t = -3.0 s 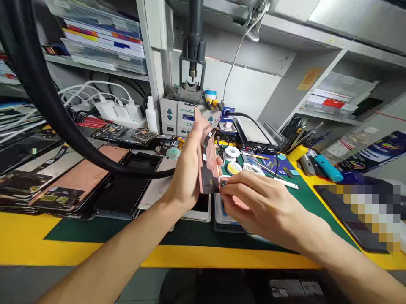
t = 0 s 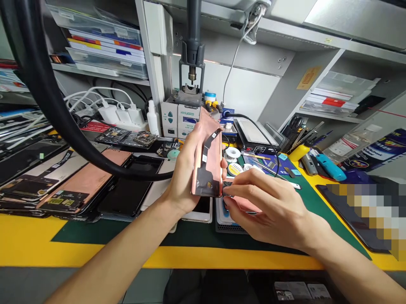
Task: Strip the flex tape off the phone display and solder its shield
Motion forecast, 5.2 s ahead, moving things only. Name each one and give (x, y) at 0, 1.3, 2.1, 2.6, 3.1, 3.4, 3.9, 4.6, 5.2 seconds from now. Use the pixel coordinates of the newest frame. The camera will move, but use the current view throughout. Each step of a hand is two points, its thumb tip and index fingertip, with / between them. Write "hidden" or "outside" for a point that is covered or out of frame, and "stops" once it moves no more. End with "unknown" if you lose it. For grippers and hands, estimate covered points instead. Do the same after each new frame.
copper-backed phone display with black flex cable: (209, 155) (211, 158) (222, 159) (225, 160) (228, 160) (229, 161) (228, 161) (215, 143) (233, 136)
left hand: (200, 123)/(223, 145) (204, 130)/(227, 141) (222, 130)/(239, 160) unknown
right hand: (231, 197)/(226, 197) (226, 198)/(227, 201) (226, 203)/(228, 209) (226, 204)/(228, 213) (228, 203)/(229, 211) (230, 204)/(232, 215) (234, 199)/(228, 211) (235, 199)/(238, 206) (223, 196)/(230, 205)

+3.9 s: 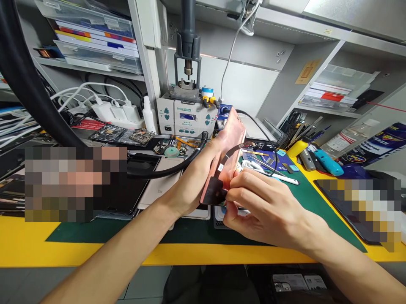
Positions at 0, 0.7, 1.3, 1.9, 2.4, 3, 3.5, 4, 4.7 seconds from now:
copper-backed phone display with black flex cable: (225, 157) (211, 138) (228, 131) (217, 135) (203, 133) (210, 148) (214, 152) (217, 152) (224, 154)
left hand: (230, 132)/(249, 164) (196, 114)/(229, 130) (226, 133)/(237, 156) (215, 113)/(245, 130) (186, 102)/(231, 123) (198, 119)/(222, 126) (205, 125)/(229, 134) (207, 127)/(237, 139) (219, 128)/(249, 136)
right hand: (232, 195)/(226, 208) (232, 196)/(236, 202) (220, 193)/(228, 201) (221, 192)/(233, 202) (225, 187)/(226, 196) (230, 195)/(220, 187) (231, 197)/(228, 199) (229, 195)/(225, 196) (231, 195)/(231, 203)

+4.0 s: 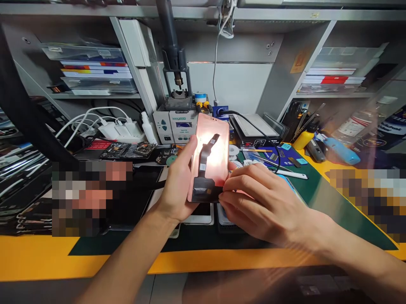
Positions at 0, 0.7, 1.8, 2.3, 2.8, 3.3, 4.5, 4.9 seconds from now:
copper-backed phone display with black flex cable: (210, 158) (216, 160) (219, 161) (220, 162) (216, 161) (211, 156) (218, 157) (220, 160)
left hand: (196, 136)/(228, 143) (207, 136)/(239, 139) (209, 138)/(240, 137) (209, 137)/(240, 138) (205, 139)/(233, 141) (195, 135)/(228, 143) (206, 138)/(234, 139) (209, 140)/(245, 157)
right hand: (226, 200)/(222, 201) (227, 200)/(228, 209) (229, 201)/(227, 205) (229, 201)/(227, 206) (230, 204)/(224, 204) (229, 199)/(227, 197) (223, 207)/(220, 208) (226, 208)/(225, 216)

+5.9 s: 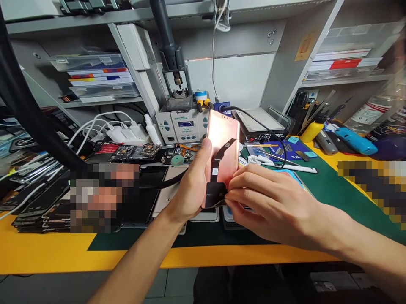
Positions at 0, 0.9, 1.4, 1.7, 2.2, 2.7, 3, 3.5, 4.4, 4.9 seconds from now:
copper-backed phone display with black flex cable: (220, 160) (217, 164) (218, 159) (219, 157) (220, 157) (229, 160) (231, 161) (231, 162) (232, 162) hidden
right hand: (231, 197)/(229, 202) (232, 194)/(226, 195) (235, 199)/(232, 198) (227, 205)/(230, 198) (228, 202)/(226, 203) (229, 204)/(231, 213) (230, 205)/(231, 214) (233, 202)/(233, 215) (235, 201)/(234, 216) (234, 209)/(235, 218)

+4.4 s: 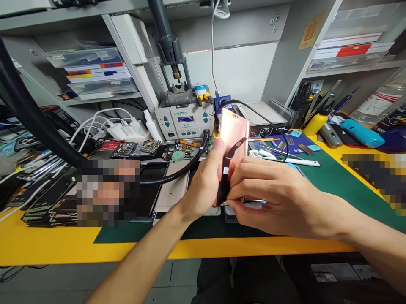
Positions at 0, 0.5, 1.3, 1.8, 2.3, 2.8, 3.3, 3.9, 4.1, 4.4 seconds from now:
copper-backed phone display with black flex cable: (232, 155) hidden hidden hidden (227, 155) (227, 156) (226, 155) (218, 154) stops
right hand: (236, 194)/(234, 208) (234, 201)/(236, 210) (229, 199)/(229, 210) (230, 193)/(228, 205) (229, 193)/(227, 202) (232, 192)/(230, 201) (236, 192)/(231, 200) (240, 196)/(233, 190) (235, 193)/(231, 187) (234, 191)/(234, 192)

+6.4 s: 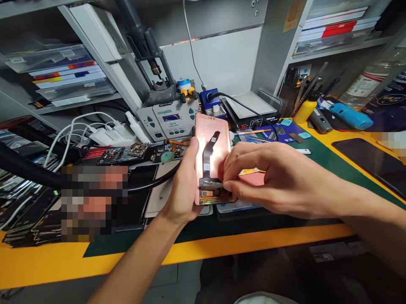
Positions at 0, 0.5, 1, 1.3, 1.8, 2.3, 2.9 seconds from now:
left hand: (197, 138)/(219, 132) (197, 140)/(222, 134) (203, 141)/(225, 133) (204, 140)/(228, 131) (204, 140)/(229, 131) (203, 139)/(225, 130) (203, 141)/(224, 135)
right hand: (233, 186)/(231, 199) (235, 187)/(229, 193) (232, 180)/(231, 190) stops

